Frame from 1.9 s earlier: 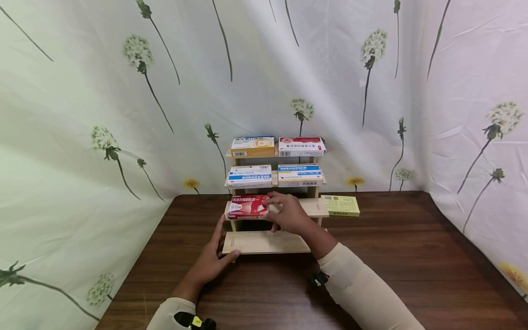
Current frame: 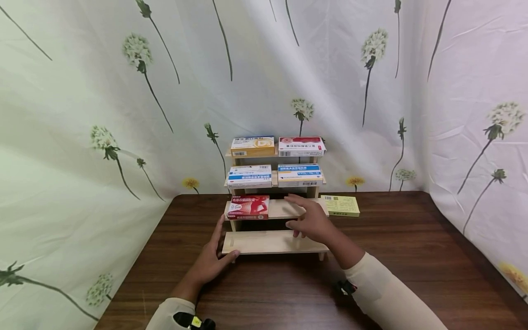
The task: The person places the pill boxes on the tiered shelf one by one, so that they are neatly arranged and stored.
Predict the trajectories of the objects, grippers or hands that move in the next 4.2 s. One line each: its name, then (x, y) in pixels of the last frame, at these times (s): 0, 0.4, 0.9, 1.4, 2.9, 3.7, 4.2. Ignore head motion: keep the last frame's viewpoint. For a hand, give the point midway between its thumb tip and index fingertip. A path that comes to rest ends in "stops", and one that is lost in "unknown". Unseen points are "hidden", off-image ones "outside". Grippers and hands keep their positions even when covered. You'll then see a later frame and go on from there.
right hand: (275, 210) (284, 211) (294, 212) (306, 209) (332, 197) stops

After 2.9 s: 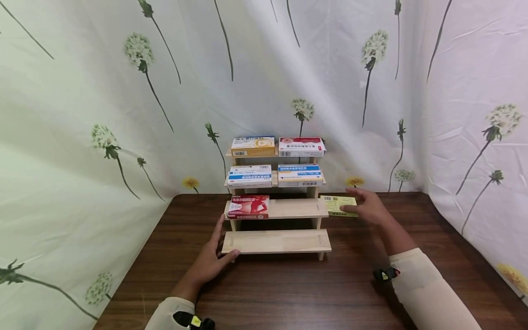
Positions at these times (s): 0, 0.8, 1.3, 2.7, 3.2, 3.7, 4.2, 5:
yellow-green pill box: (340, 205) (340, 205) (340, 205) (340, 205) (340, 206) (340, 205) (344, 199) (352, 192)
right hand: (332, 198) (332, 198) (336, 198) (337, 207) (337, 208) (338, 207) (343, 202) (353, 195)

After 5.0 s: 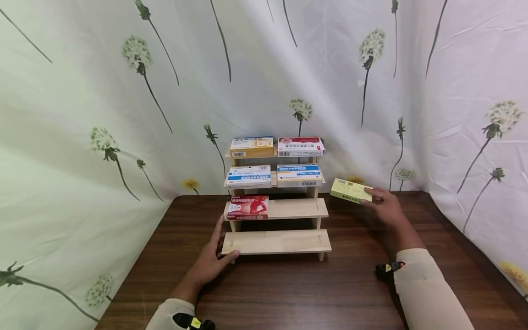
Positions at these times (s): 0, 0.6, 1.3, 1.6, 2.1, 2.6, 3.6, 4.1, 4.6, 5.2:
yellow-green pill box: (351, 192) (352, 191) (354, 196) (350, 200) (343, 203) (332, 204) (304, 204) stops
right hand: (353, 194) (354, 192) (357, 199) (352, 202) (346, 205) (335, 206) (309, 206) stops

